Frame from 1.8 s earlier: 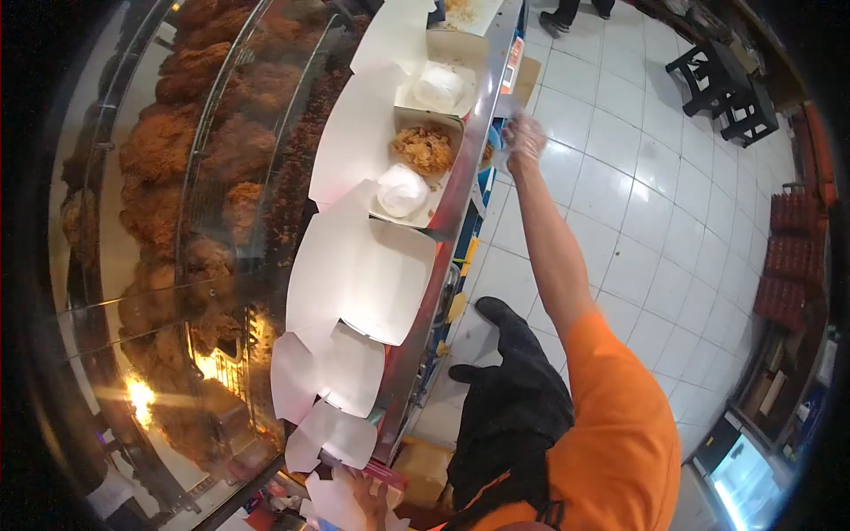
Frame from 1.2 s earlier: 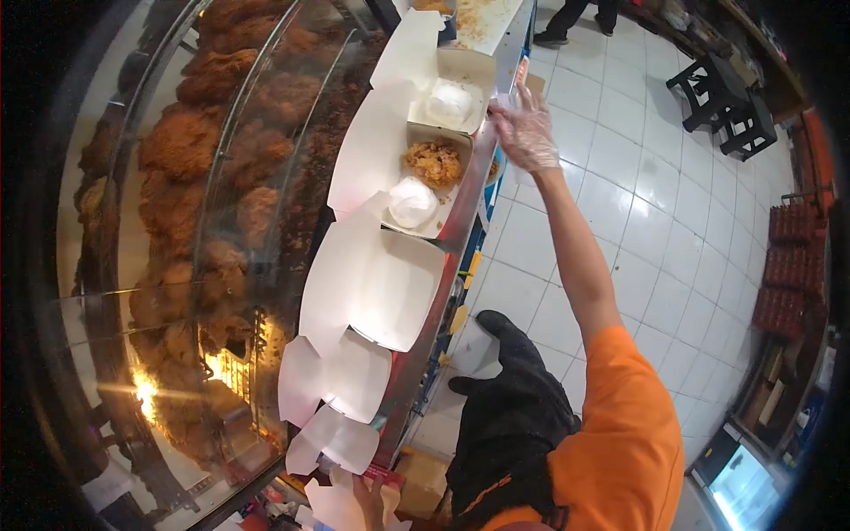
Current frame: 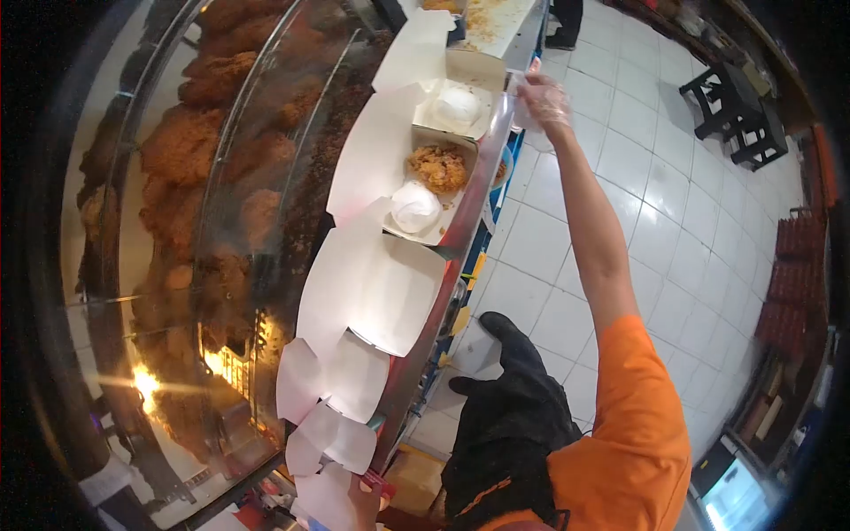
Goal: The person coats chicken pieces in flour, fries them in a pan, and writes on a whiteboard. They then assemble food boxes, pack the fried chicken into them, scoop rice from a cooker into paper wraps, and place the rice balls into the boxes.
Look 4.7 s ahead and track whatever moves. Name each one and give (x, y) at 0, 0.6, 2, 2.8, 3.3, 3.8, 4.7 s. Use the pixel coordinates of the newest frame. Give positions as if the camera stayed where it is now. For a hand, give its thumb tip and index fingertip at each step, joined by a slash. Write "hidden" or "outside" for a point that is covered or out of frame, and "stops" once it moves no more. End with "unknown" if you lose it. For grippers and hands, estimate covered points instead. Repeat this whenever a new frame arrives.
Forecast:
white paper food box: (327, 499) (325, 490) (319, 472) (319, 479) (320, 484) (317, 470) (319, 486)
white paper food box: (343, 377) (343, 377) (341, 360) (355, 342) stops
left hand: (378, 484)/(363, 469) (365, 488)/(367, 480) (359, 469)/(354, 461) (364, 474)/(365, 472) (359, 469)/(359, 467) (357, 458)/(358, 455) (357, 476)/(357, 478)
right hand: (518, 85)/(521, 80) (529, 72)/(531, 69) (378, 425)/(368, 419) (393, 412)/(384, 404) (405, 288)/(411, 256) (433, 206)/(445, 199) (377, 392)/(357, 381)

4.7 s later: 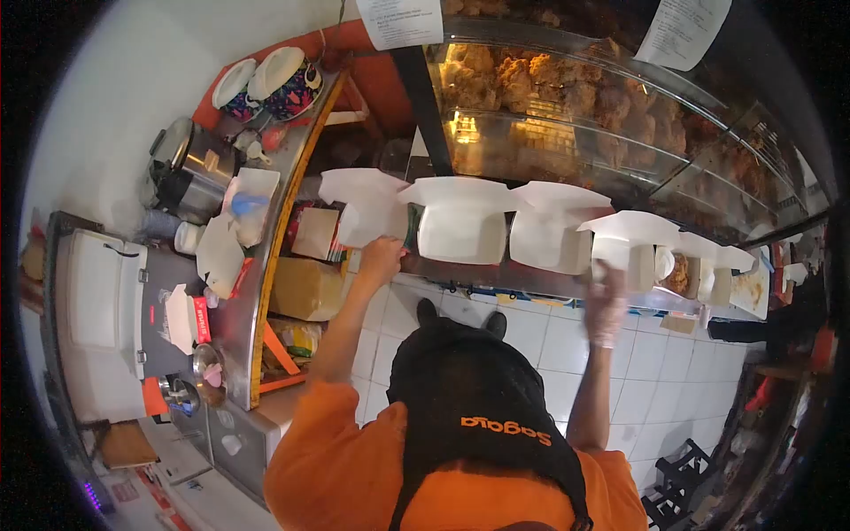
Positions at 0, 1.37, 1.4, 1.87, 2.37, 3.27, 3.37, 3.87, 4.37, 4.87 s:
white paper food box: (369, 212) (377, 222) (377, 223) (398, 225) (391, 215) (402, 208) (403, 210) (395, 209) stops
white paper food box: (461, 224) (466, 226) (466, 226) (482, 229) (486, 221) stops
left hand: (402, 252)/(398, 253) (418, 262)/(413, 255) (417, 263)/(412, 256) (423, 264)/(426, 260) (431, 257)/(431, 257) (437, 251)/(443, 246) (440, 250)/(446, 244) (434, 254)/(435, 240) (407, 282)/(393, 247) (203, 320)/(190, 316)
right hand: (585, 275)/(595, 261) (492, 270)/(498, 247) (493, 270)/(498, 247) (508, 271)/(515, 265) (706, 295)/(708, 308) (733, 298)/(727, 308) (734, 306)/(731, 309) (714, 340)/(719, 333) (578, 302)/(574, 297) (237, 274)/(238, 270)

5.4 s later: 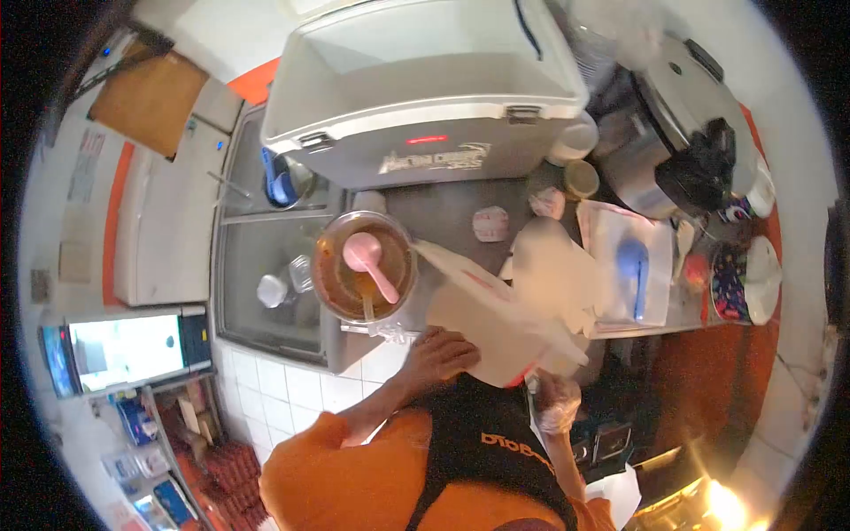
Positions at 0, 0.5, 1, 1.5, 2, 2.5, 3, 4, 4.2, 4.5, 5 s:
red and white food box: (491, 325) (214, 275) (203, 300) (280, 331) (293, 323) hidden hidden hidden hidden hidden hidden
flat unfolded cardboard box: (555, 275) (549, 320) (376, 267) hidden hidden hidden hidden hidden hidden hidden hidden
paper-wrapped rice ball: (490, 224) (490, 224) (490, 224) (490, 224) (490, 224) (489, 227) (578, 472) outside outside outside outside
paper-wrapped rice ball: (547, 203) (547, 203) (547, 203) (547, 203) (543, 205) (542, 263) outside outside outside outside outside
left hand: (454, 361)/(465, 352) (243, 313)/(238, 306) (201, 307)/(197, 299) (271, 351)/(265, 345) (265, 297)/(252, 291) (500, 240)/(505, 219) (582, 473)/(599, 462) outside outside outside outside
right hand: (544, 380)/(543, 371) (553, 402)/(555, 392) (437, 342)/(415, 333) (325, 328)/(316, 323) (542, 210)/(549, 193) (528, 263)/(536, 257) outside outside outside outside outside

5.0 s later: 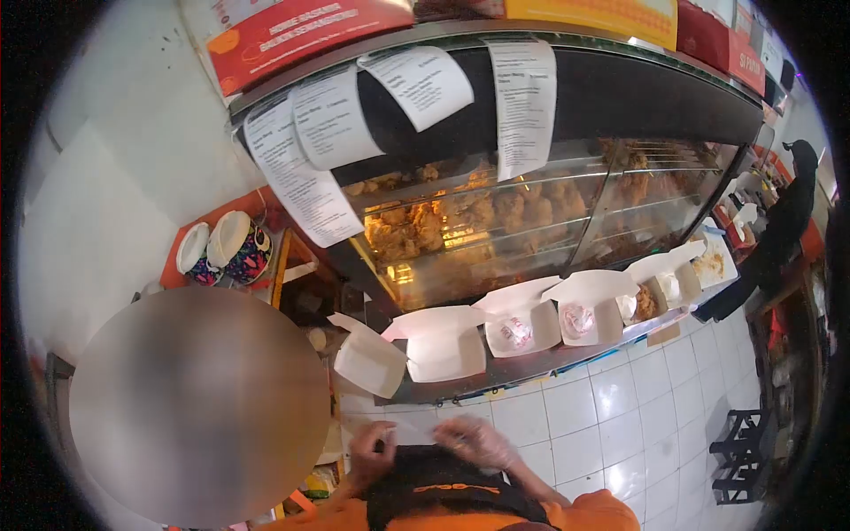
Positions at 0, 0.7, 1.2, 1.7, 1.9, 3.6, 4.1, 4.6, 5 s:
blue plastic rice scoop: (231, 365) (231, 365) (228, 367) (189, 281) (160, 295) hidden (142, 326) (156, 350) (158, 348)
left hand: (393, 436)/(392, 424) (211, 514)/(207, 512) (221, 454)/(220, 456) (247, 401)/(240, 413) (231, 416)/(227, 427) unknown
right hand: (444, 439)/(440, 427) (222, 454)/(222, 450) (236, 366)/(234, 358) (199, 311)/(204, 305) (177, 320)/(179, 312) unknown

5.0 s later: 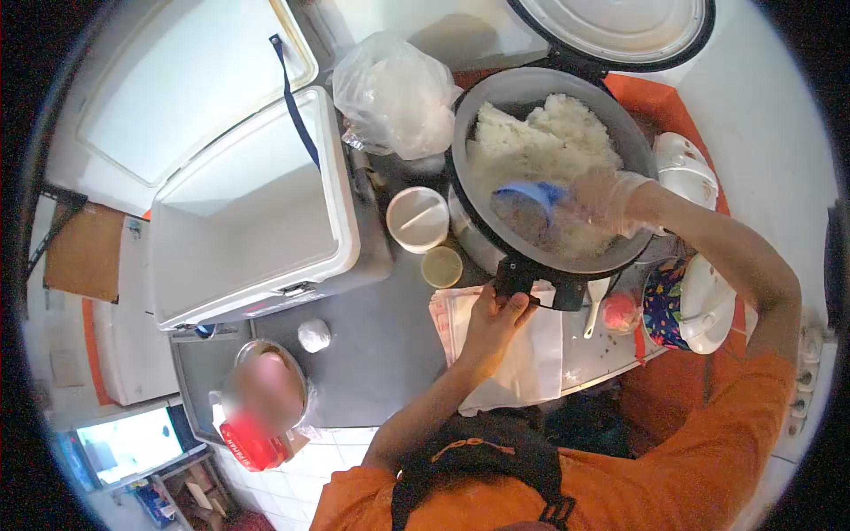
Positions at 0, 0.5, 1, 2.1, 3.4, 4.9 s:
blue plastic rice scoop: (527, 203) (514, 216) (572, 199) (553, 344) (575, 315) (575, 315)
white paper rice wrap: (518, 352) (518, 352) (518, 352) (518, 352) (489, 353) (492, 349)
left hand: (522, 295)/(517, 279) (529, 303)/(521, 280) (511, 328)/(503, 306) (484, 405)/(472, 368) (471, 416)/(476, 399) (454, 359)/(451, 351)
right hand: (574, 215)/(583, 209) (550, 245)/(564, 238) (605, 252)/(607, 251) (557, 361)/(565, 366) (530, 399)/(529, 393) (522, 360)/(523, 359)

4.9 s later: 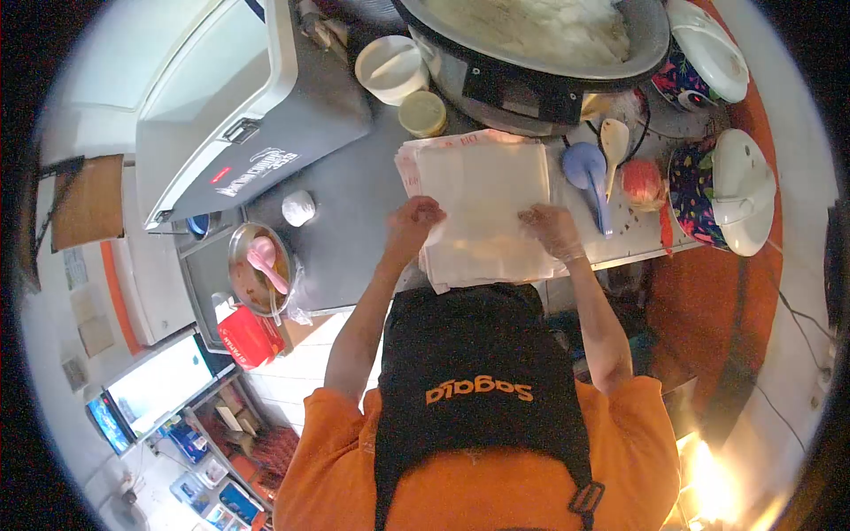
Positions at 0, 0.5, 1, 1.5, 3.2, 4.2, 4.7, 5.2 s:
blue plastic rice scoop: (587, 174) (587, 174) (587, 174) (587, 174) (687, 145) (481, 37) (482, 40) (585, 166)
white paper rice wrap: (486, 206) (483, 208) (481, 203) (477, 235) (335, 198) stops
left hand: (437, 214)/(435, 206) (476, 247)/(486, 224) (475, 211)/(471, 181) (450, 244)/(453, 233) (339, 192)/(328, 182) (519, 135)/(446, 52) (518, 134)/(446, 52) (463, 245)/(442, 188)
right hand: (522, 221)/(524, 222) (539, 247)/(542, 241) (509, 211)/(505, 198) (510, 237)/(504, 230) (682, 172)/(692, 155) (568, 66)/(558, 58) (547, 61)/(552, 56) (593, 206)/(583, 192)

